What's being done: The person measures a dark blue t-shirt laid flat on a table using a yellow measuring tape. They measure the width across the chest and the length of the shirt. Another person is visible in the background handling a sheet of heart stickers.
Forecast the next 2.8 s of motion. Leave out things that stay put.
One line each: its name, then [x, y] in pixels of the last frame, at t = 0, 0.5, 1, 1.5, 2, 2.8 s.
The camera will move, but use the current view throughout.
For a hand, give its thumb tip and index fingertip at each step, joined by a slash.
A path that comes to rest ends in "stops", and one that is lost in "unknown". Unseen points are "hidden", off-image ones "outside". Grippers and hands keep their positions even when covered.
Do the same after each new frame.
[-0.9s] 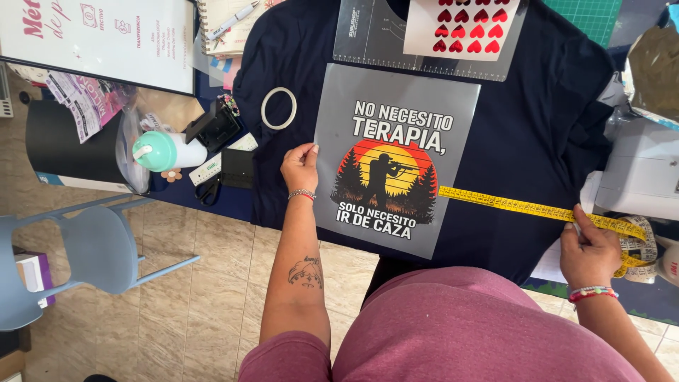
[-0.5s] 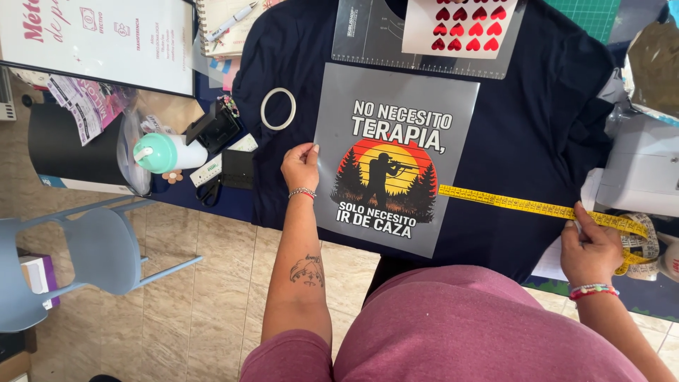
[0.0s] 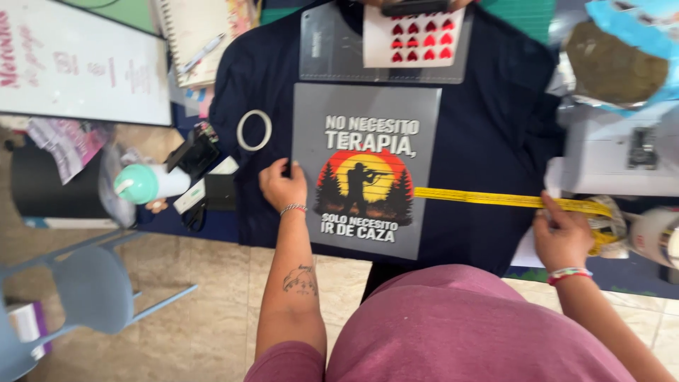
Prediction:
yellow measuring tape: [525, 202] [519, 206] [550, 267] [528, 262] [440, 251] [318, 214]
left hand: [293, 165]/[285, 160] [446, 224]/[443, 200] [533, 284]/[521, 254] [530, 290]/[535, 254] [369, 272]/[372, 273] [242, 188]/[248, 187]
right hand: [543, 215]/[547, 193] [560, 224]/[559, 220] [591, 280]/[564, 267] [537, 263]/[537, 247] [488, 246]/[467, 227] [330, 227]/[342, 217]

